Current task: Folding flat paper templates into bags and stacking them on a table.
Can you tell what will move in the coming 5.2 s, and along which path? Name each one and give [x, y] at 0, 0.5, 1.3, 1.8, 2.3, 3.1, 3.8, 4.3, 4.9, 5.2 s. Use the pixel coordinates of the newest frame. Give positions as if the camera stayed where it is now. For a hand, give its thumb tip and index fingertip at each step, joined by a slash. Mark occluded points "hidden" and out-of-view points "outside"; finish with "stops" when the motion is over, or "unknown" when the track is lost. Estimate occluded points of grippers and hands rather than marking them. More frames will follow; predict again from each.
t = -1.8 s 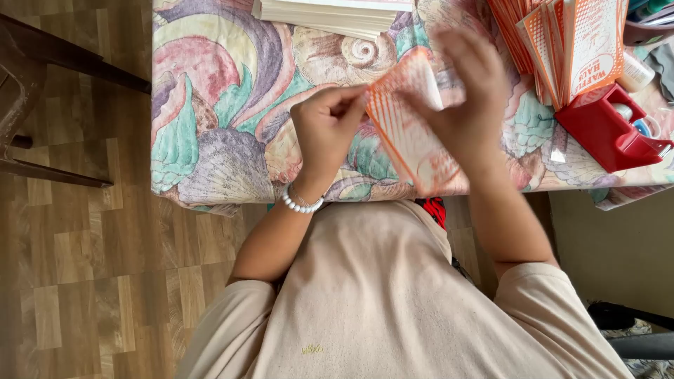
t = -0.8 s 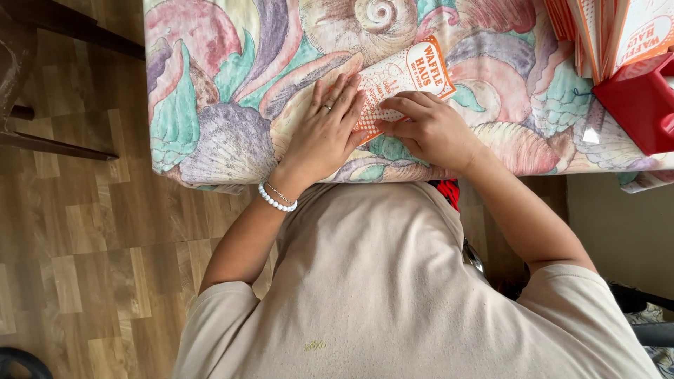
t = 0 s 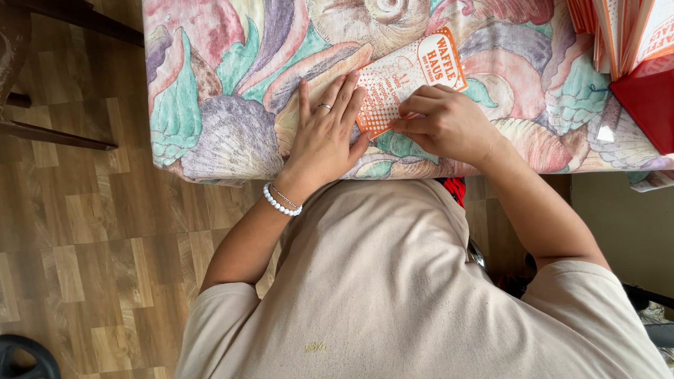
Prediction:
orange and white folded Waffle Haus paper bag: [405, 81] [403, 81] [404, 84] [400, 84] [397, 89] outside outside stops
left hand: [370, 134]/[362, 89] [375, 133]/[362, 86] [372, 133]/[363, 88] [371, 133]/[365, 88] [372, 133]/[374, 94] [339, 103]/[318, 63] [330, 95]/[317, 66] outside outside outside
right hand: [394, 127]/[396, 128] [366, 99]/[363, 66] [415, 108]/[400, 115] [387, 76]/[387, 52] [374, 81]/[370, 40] outside outside outside outside outside

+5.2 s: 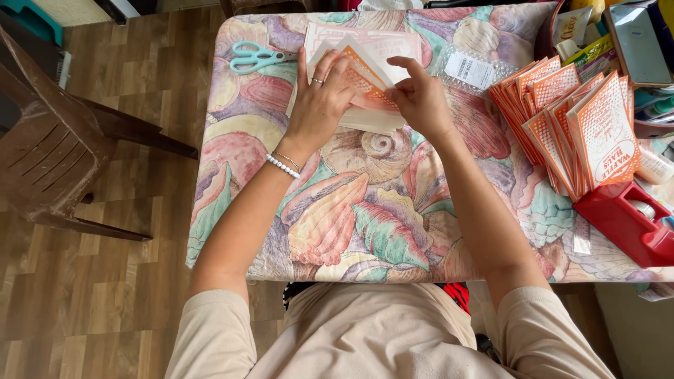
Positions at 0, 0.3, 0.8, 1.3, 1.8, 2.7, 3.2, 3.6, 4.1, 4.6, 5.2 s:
thin bunch of flat printed paper templates: [363, 72] [362, 74] [361, 61] [374, 53] [384, 201] [376, 227] [375, 214] [377, 214] [380, 210] [374, 252] [352, 237]
left hand: [351, 93]/[346, 99] [346, 94]/[346, 105] [356, 102]/[365, 73] [388, 115]/[364, 61] [353, 170]/[356, 177] [325, 190]/[337, 189] [327, 189]/[337, 188] [327, 187]/[339, 185] [327, 187]/[339, 182] [330, 189]/[339, 196] [344, 212]/[295, 165]
right hand: [388, 91]/[389, 64] [392, 93]/[384, 94] [390, 85]/[404, 43] [389, 107]/[378, 105] [421, 180]/[457, 138] [408, 188]/[430, 173] [412, 186]/[427, 177] [411, 185]/[426, 176] [415, 185]/[431, 174] [442, 201]/[522, 174] [412, 183]/[439, 148]

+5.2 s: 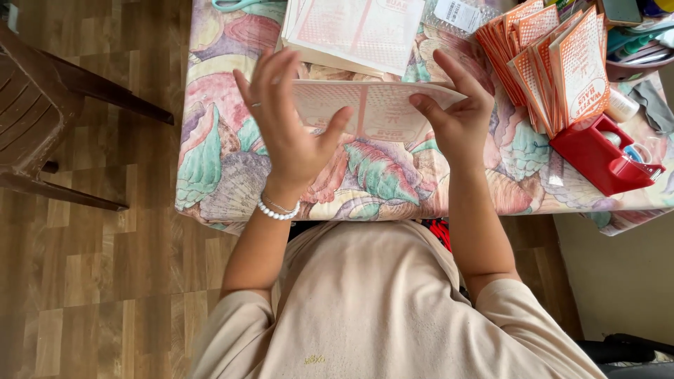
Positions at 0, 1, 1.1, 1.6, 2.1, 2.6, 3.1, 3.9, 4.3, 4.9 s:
thin bunch of flat printed paper templates: [365, 109] [373, 108] [375, 109] [373, 108] [396, 162] [391, 154] stops
left hand: [350, 109]/[300, 58] [316, 103]/[320, 118] [318, 104]/[319, 96] [319, 103]/[321, 118] [334, 132]/[327, 106] [336, 113]/[342, 112] [342, 114]/[350, 114] [349, 113]/[345, 116] [329, 123]/[335, 115] [350, 126]/[363, 101]
right hand: [412, 93]/[439, 53] [418, 104]/[445, 70] [420, 94]/[476, 53] [385, 77]/[380, 76] [398, 103]/[394, 106] [383, 106]/[380, 108] [388, 111]/[376, 105] [381, 118]/[363, 113] [386, 115]/[361, 111] [387, 113]/[388, 118]

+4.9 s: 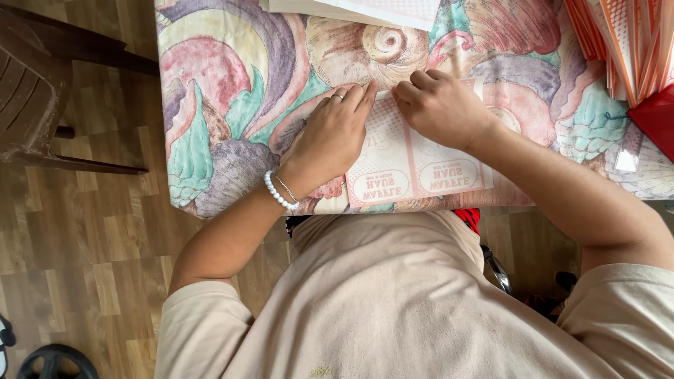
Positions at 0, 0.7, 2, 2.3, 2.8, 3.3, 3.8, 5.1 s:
thin bunch of flat printed paper templates: [410, 144] [410, 146] [413, 146] [414, 145] [416, 140] [417, 141] [416, 142] [462, 136]
left hand: [360, 116]/[375, 82] [375, 125]/[390, 83] [378, 109]/[399, 92] [399, 110]/[413, 87] [396, 114]/[424, 83] [399, 114]/[426, 83] [397, 113]/[428, 82] [414, 96]/[413, 81]
right hand: [407, 93]/[409, 99] [416, 95]/[414, 91] [446, 87]/[447, 103] [438, 87]/[437, 89] [472, 79]/[469, 84] [455, 90]/[449, 77] [460, 90]/[464, 75] [606, 152]/[650, 80]

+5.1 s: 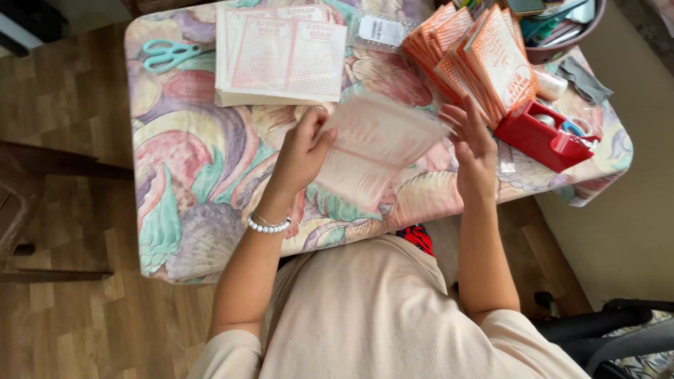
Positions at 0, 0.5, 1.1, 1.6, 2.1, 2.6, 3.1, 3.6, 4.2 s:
thin bunch of flat printed paper templates: [374, 156] [343, 154] [348, 190] [345, 191] [338, 185] stops
left hand: [332, 134]/[329, 124] [290, 161]/[295, 153] [292, 184]/[295, 207] [298, 185]/[299, 205] [285, 177]/[282, 160] [289, 177]/[282, 163] [279, 149]/[278, 141] [280, 151]/[283, 138] [280, 149]/[284, 133]
right hand: [462, 143]/[471, 98] [357, 153]/[368, 134] [365, 145]/[410, 90] [291, 143]/[297, 143] [289, 151]/[284, 142] [288, 150]/[291, 148] [295, 151]/[289, 148] [305, 142]/[306, 145] [303, 145]/[294, 134]

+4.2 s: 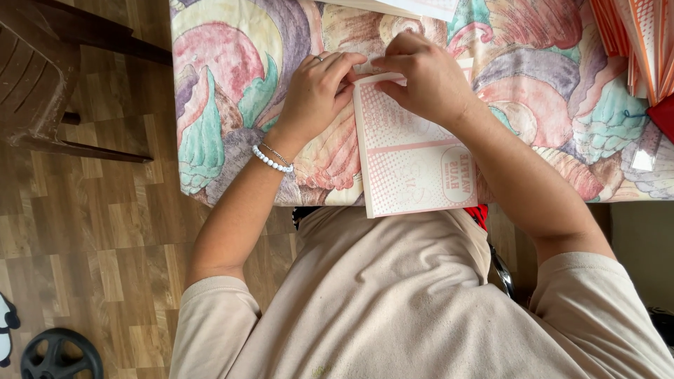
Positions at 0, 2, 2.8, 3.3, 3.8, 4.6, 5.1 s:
thin bunch of flat printed paper templates: [417, 143] [396, 132] [399, 126] stops
right hand: [380, 84]/[373, 67] [358, 205]/[356, 197] [359, 202]/[356, 194] [359, 204]/[357, 195] [355, 78]/[350, 62] [349, 64]/[352, 65] [353, 66]/[361, 71]

